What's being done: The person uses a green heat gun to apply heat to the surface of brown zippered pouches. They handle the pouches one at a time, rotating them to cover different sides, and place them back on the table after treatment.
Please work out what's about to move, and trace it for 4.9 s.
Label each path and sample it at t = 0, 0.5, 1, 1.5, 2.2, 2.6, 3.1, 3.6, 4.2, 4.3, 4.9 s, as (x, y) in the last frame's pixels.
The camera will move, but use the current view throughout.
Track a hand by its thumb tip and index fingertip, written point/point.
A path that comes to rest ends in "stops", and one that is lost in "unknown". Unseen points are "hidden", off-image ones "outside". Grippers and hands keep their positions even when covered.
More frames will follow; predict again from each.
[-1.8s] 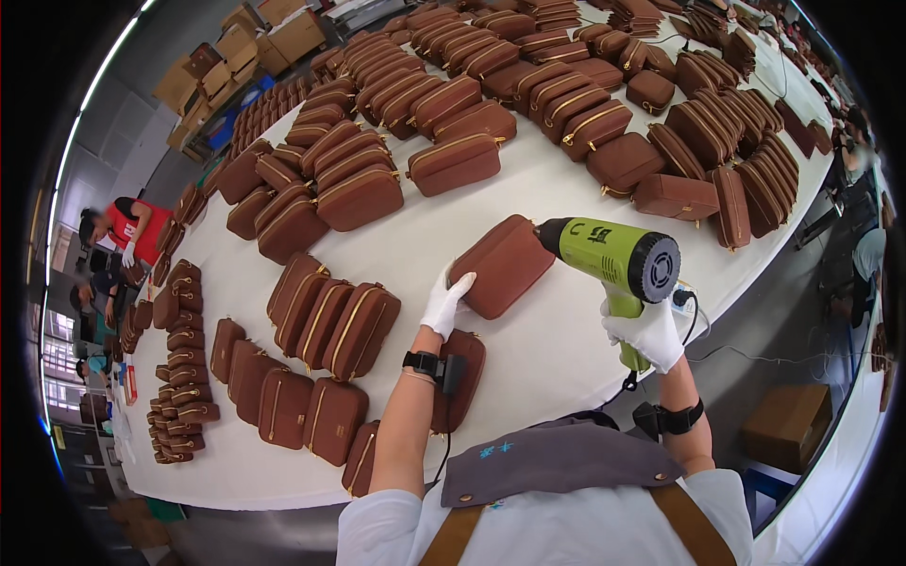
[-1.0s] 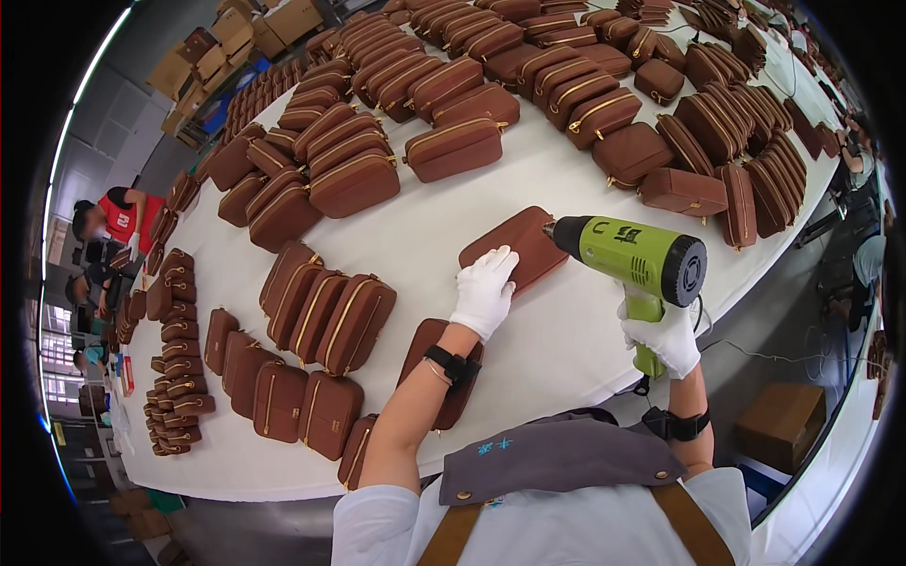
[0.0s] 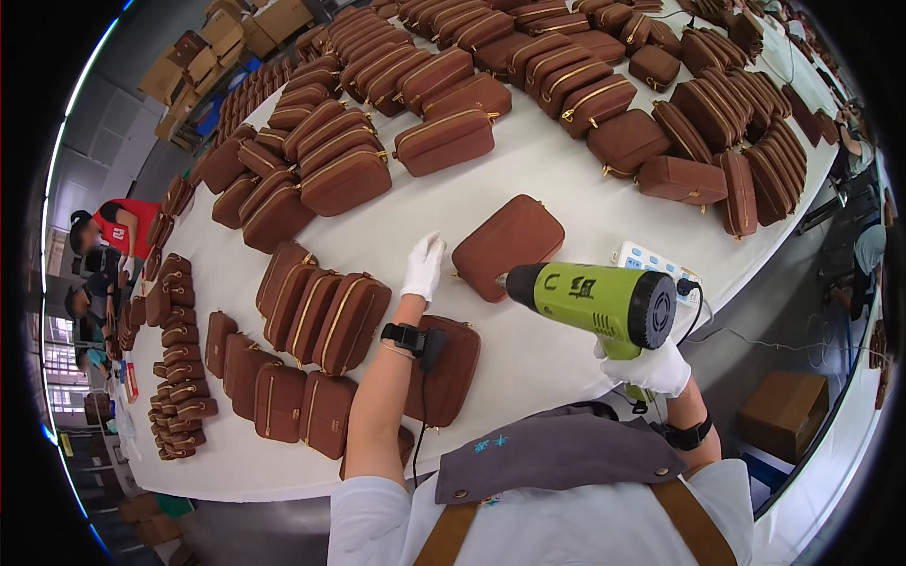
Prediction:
green heat gun: (595, 300) (615, 301) (657, 253) (665, 266) (660, 277) (682, 283) (665, 298) (671, 291) (661, 237) (657, 231) (656, 294)
brown zippered pouch: (508, 245) (515, 239) (519, 242) (518, 246) (521, 255) (535, 237) (532, 222) (534, 215) (529, 218) stops
left hand: (442, 244)/(436, 233) (488, 271)/(474, 239) (495, 243)/(487, 221) (548, 203)/(533, 195) (552, 231)/(531, 204) (549, 221)/(537, 176) (502, 231)/(478, 201) (562, 233)/(515, 181) (537, 235)/(533, 222) (535, 234)/(531, 211) (519, 211)/(512, 188)
right hand: (604, 365)/(604, 334) (614, 371)/(616, 343) (639, 322)/(645, 287) (648, 332)/(657, 298) (645, 339)/(652, 309) (664, 347)/(674, 311) (650, 365)/(663, 321) (654, 361)/(666, 317) (650, 308)/(653, 269) (649, 305)/(652, 265) (659, 369)/(661, 318)

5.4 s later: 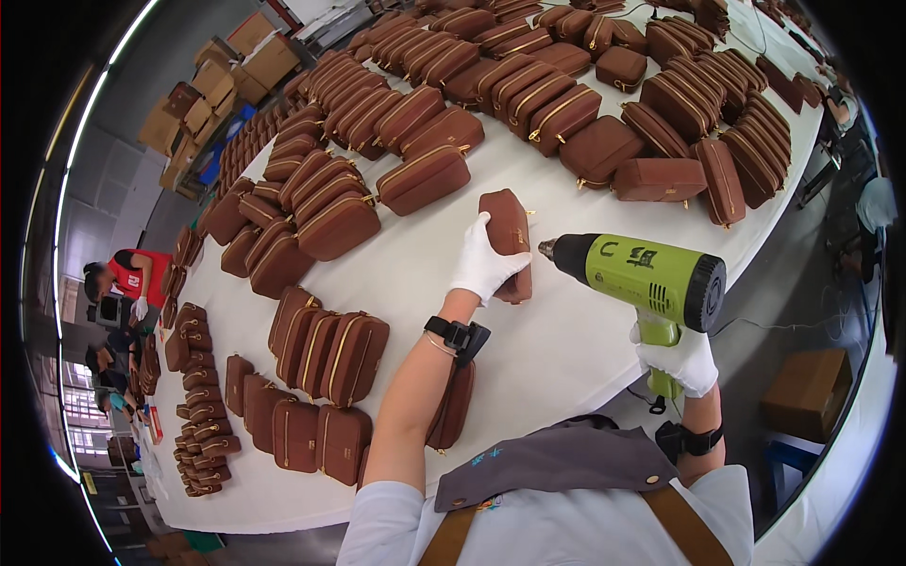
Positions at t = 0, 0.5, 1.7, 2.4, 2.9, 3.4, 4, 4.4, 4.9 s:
green heat gun: (640, 275) (644, 281) (591, 288) (592, 300) (597, 299) (626, 323) (645, 319) (658, 310) (656, 327)
brown zippered pouch: (507, 243) (513, 283) (534, 259) (536, 258) (539, 257) (542, 261) (536, 259) (542, 255) (539, 274)
left hand: (525, 261)/(482, 212) (516, 330)/(498, 325) (486, 271)/(488, 265) (506, 282)/(492, 263) (496, 275)/(495, 266) (534, 308)/(498, 260) (509, 288)/(494, 259) (567, 273)/(541, 223) (563, 285)/(540, 242)
right hand: (640, 353)/(641, 312) (644, 356)/(644, 316) (599, 362)/(593, 321) (598, 371)/(596, 339) (601, 372)/(600, 343) (627, 397)/(628, 358) (637, 391)/(641, 361) (647, 381)/(654, 343) (649, 397)/(654, 365)

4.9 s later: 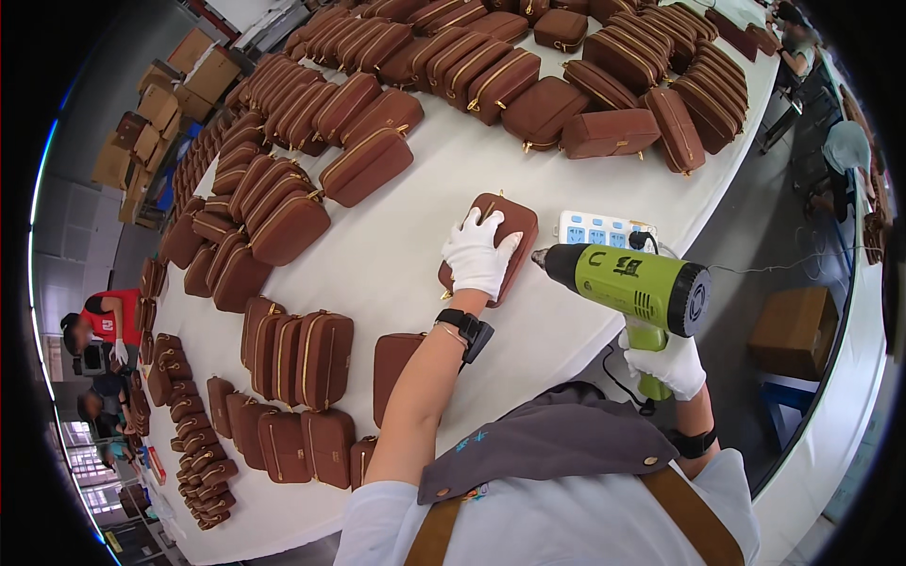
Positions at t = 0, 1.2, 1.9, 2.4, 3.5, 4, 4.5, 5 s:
green heat gun: (626, 282) (627, 288) (623, 322) (626, 325) (638, 309) (651, 286) (652, 278) (650, 258)
brown zippered pouch: (498, 243) (499, 241) (507, 264) (506, 263) (507, 274) (500, 277) (507, 281) (507, 285)
left hand: (524, 251)/(495, 211) (527, 252)/(493, 209) (522, 308)/(503, 234) (530, 283)/(503, 233) (533, 287)/(523, 225) (544, 257)/(533, 240) (504, 225)/(503, 224) (486, 221)/(486, 234)
right hand: (629, 355)/(629, 321) (623, 358)/(625, 328) (619, 393)/(623, 359) (619, 396)/(625, 355) (633, 377)/(635, 349) (654, 351)/(653, 323) (662, 344)/(658, 316) (663, 329)/(656, 297)

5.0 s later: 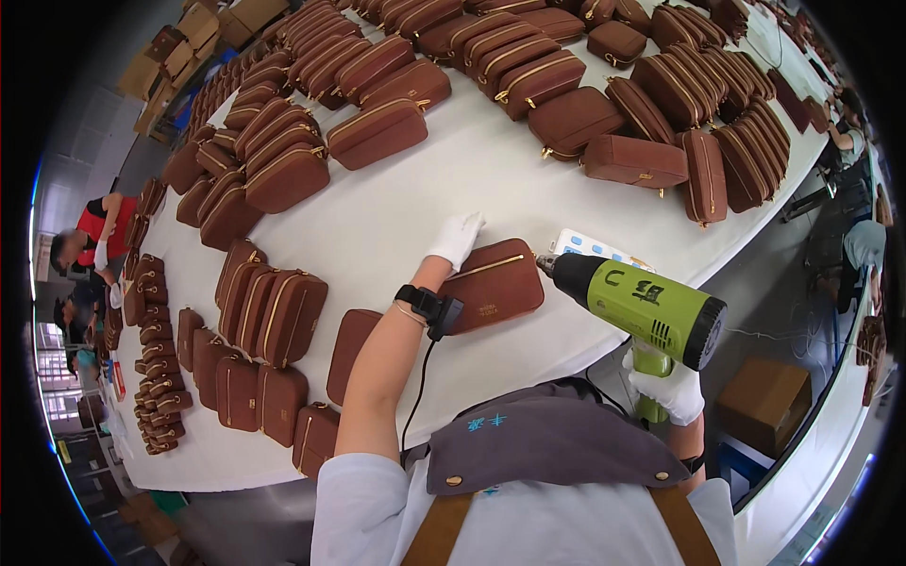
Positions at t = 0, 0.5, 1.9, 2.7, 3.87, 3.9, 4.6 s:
green heat gun: (640, 303) (615, 299) (651, 313) (622, 317) (595, 318) (604, 315) (633, 307)
brown zippered pouch: (490, 286) (485, 282) (477, 232) (459, 258) (453, 259) (456, 263) (481, 277)
left hand: (484, 217)/(482, 229) (466, 296)/(438, 236) (440, 247)/(437, 205) (448, 289)/(437, 229) (424, 248)/(421, 234) (427, 249)/(423, 235) (488, 215)/(479, 223)
right hand: (631, 378)/(635, 344) (621, 378)/(622, 334) (636, 395)/(650, 344) (609, 392)/(618, 344) (598, 391)/(601, 364) (604, 388)/(608, 360) (623, 380)/(628, 342)

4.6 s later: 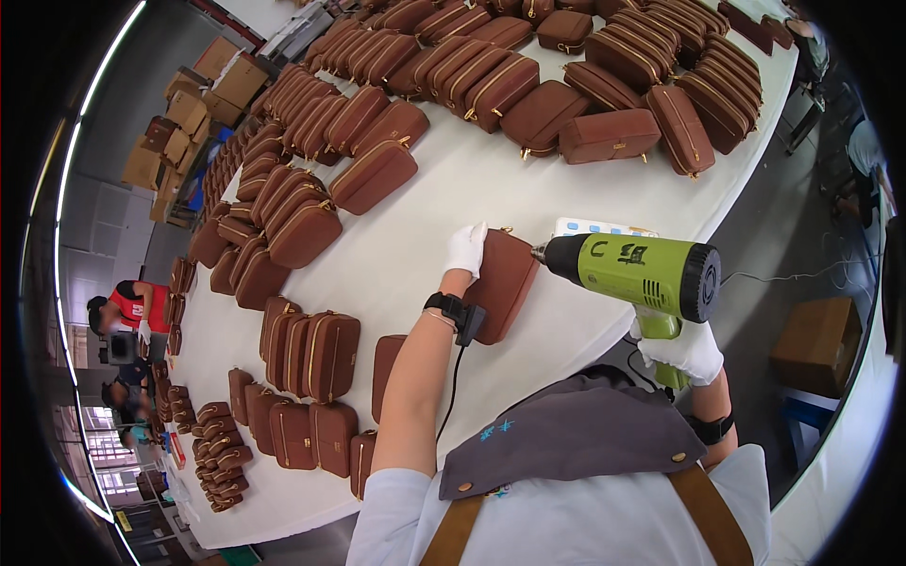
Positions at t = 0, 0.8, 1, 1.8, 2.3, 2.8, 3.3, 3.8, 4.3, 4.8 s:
green heat gun: (634, 272) (663, 267) (646, 279) (628, 279) (528, 350) (536, 280) (528, 271) (543, 251) (560, 261) (550, 302)
brown zippered pouch: (500, 286) (487, 268) (462, 234) (391, 339) (393, 336) (402, 327) (355, 371) stops
brown zippered pouch: (374, 177) (374, 177) (374, 177) (374, 177) (374, 177) (374, 177) (374, 177) (383, 173) (454, 254) (453, 263)
left hand: (491, 226)/(487, 236) (466, 229)/(458, 228) (446, 229)/(417, 212) (379, 374)/(367, 353) (386, 374)/(372, 362) (410, 352)/(358, 329) (343, 378)/(317, 356) (371, 201)/(344, 175) (455, 296)/(425, 282) (416, 327)/(423, 319)
right hand: (642, 346)/(639, 307) (669, 347)/(669, 299) (659, 358)/(657, 308) (645, 361)/(639, 312) (580, 382)/(555, 359) (580, 351)/(560, 296) (564, 342)/(550, 293) (563, 326)/(560, 271) (584, 340)/(574, 292) (577, 387)/(563, 338)

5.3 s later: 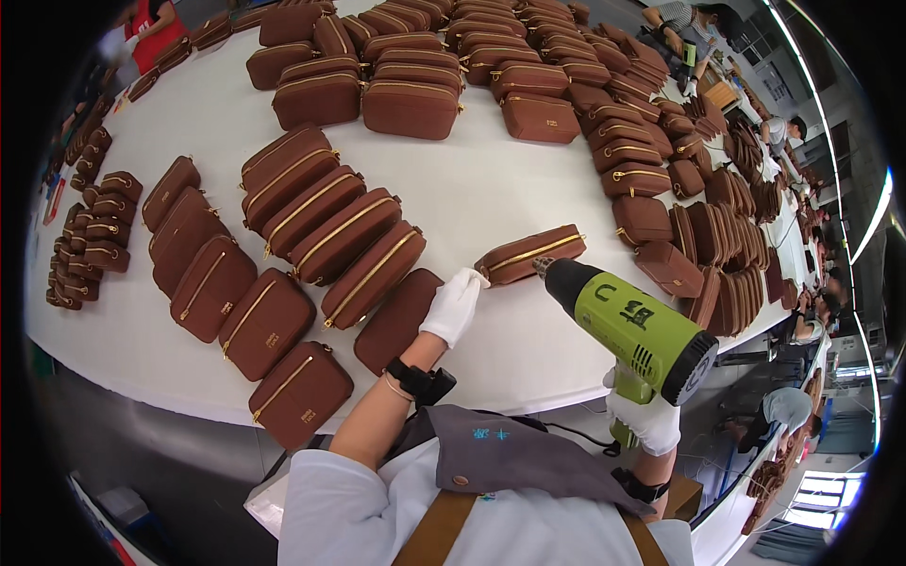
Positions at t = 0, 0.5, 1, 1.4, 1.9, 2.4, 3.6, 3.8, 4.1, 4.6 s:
green heat gun: (628, 325) (625, 330) (656, 367) (642, 368) (626, 368) (615, 354) (628, 339) (635, 346) (650, 342) (622, 359)
brown zippered pouch: (529, 253) (538, 254) (564, 244) (567, 247) (517, 270) (513, 273) (516, 281) (519, 282) (527, 275) (514, 282)
left hand: (477, 284)/(483, 283) (500, 286)/(488, 258) (556, 275)/(542, 215) (557, 276)/(544, 215) (492, 304)/(481, 247) (491, 310)/(471, 250) (489, 318)/(479, 263) (494, 318)/(481, 258) (536, 294)/(532, 232) (482, 316)/(479, 246)
right hand: (612, 403)/(621, 362) (611, 404)/(619, 368) (626, 429)/(644, 398) (617, 424)/(632, 401) (598, 436)/(610, 407) (584, 419)/(598, 390) (605, 405)/(617, 376) (612, 410)/(622, 381) (619, 400)/(629, 377) (595, 421)/(609, 389)

